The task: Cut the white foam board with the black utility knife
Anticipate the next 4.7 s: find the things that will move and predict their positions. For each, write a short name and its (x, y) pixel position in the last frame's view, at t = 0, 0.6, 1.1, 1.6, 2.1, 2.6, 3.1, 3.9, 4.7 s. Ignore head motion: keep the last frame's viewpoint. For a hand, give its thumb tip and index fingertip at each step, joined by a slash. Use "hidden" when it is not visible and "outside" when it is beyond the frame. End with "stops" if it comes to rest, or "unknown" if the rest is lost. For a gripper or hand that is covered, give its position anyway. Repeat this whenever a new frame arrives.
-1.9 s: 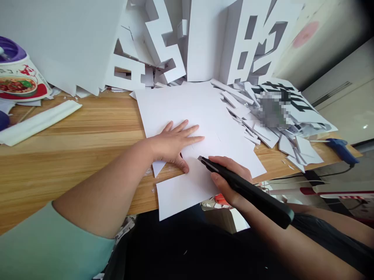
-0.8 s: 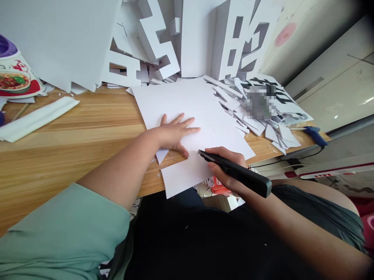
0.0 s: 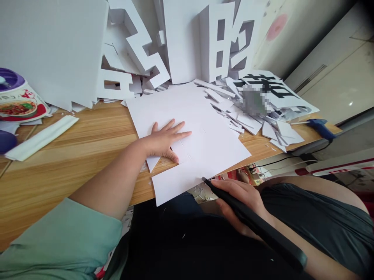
large white foam board: (186, 136) (186, 136) (186, 136) (186, 136) (186, 136) (186, 136) (186, 136) (186, 136) (193, 133)
black utility knife: (252, 220) (254, 153) (218, 134) (221, 133) (222, 131) (224, 134) (223, 133) (263, 119) (233, 99)
left hand: (184, 163)/(190, 133) (181, 167)/(190, 133) (183, 171)/(191, 135) (182, 172)/(192, 135) (182, 172)/(192, 135) (181, 171)/(192, 135) (177, 172)/(192, 135) (175, 161)/(180, 135) (186, 179)/(182, 162)
right hand: (222, 200)/(213, 182) (232, 161)/(223, 149) (203, 149)/(194, 145) (205, 150)/(195, 147) (205, 149)/(195, 146) (205, 151)/(194, 152) (204, 150)/(196, 151) (245, 124)/(242, 122) (222, 112)/(224, 112)

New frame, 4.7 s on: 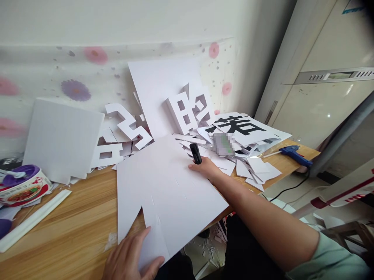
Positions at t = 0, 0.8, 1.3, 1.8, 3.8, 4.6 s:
large white foam board: (167, 191) (160, 171) (157, 171) (168, 156) (94, 171) (114, 170)
black utility knife: (196, 154) (215, 149) (218, 148) (222, 147) (173, 203) (161, 181)
rectangular white foam offcut: (149, 253) (154, 242) (155, 247) (133, 247) outside outside
left hand: (156, 252)/(150, 230) (146, 259)/(147, 216) (148, 234)/(162, 215) (128, 233)/(120, 243) (122, 173)/(113, 158) (126, 173)/(114, 159)
right hand: (188, 167)/(192, 165) (200, 159)/(201, 157) unknown

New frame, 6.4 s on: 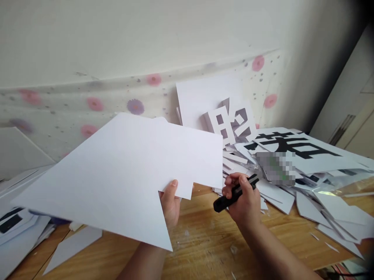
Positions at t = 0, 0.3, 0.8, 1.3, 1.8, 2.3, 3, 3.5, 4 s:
large white foam board: (134, 171) (175, 158) (173, 183) (217, 233) (218, 220) (206, 221) (212, 212) stops
black utility knife: (236, 194) (241, 200) (292, 233) (283, 233) (275, 232) (277, 242) (307, 250) (296, 254) (263, 228)
left hand: (175, 179)/(170, 166) (175, 178)/(173, 165) (175, 209)/(173, 190) (188, 259)/(192, 240) (190, 263)/(190, 247) (188, 250)/(187, 243) (186, 250)/(186, 232) (206, 235)/(212, 213) (205, 263)/(210, 212)
right hand: (241, 175)/(233, 177) (234, 178)/(241, 184) (270, 200)/(263, 201) unknown

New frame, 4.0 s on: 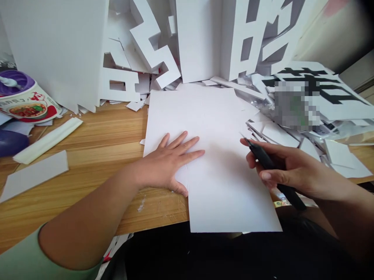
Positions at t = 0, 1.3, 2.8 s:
black utility knife: (273, 173) (214, 177) (221, 178)
right hand: (260, 170)/(244, 142) (220, 182)/(223, 182) (231, 180)/(236, 183)

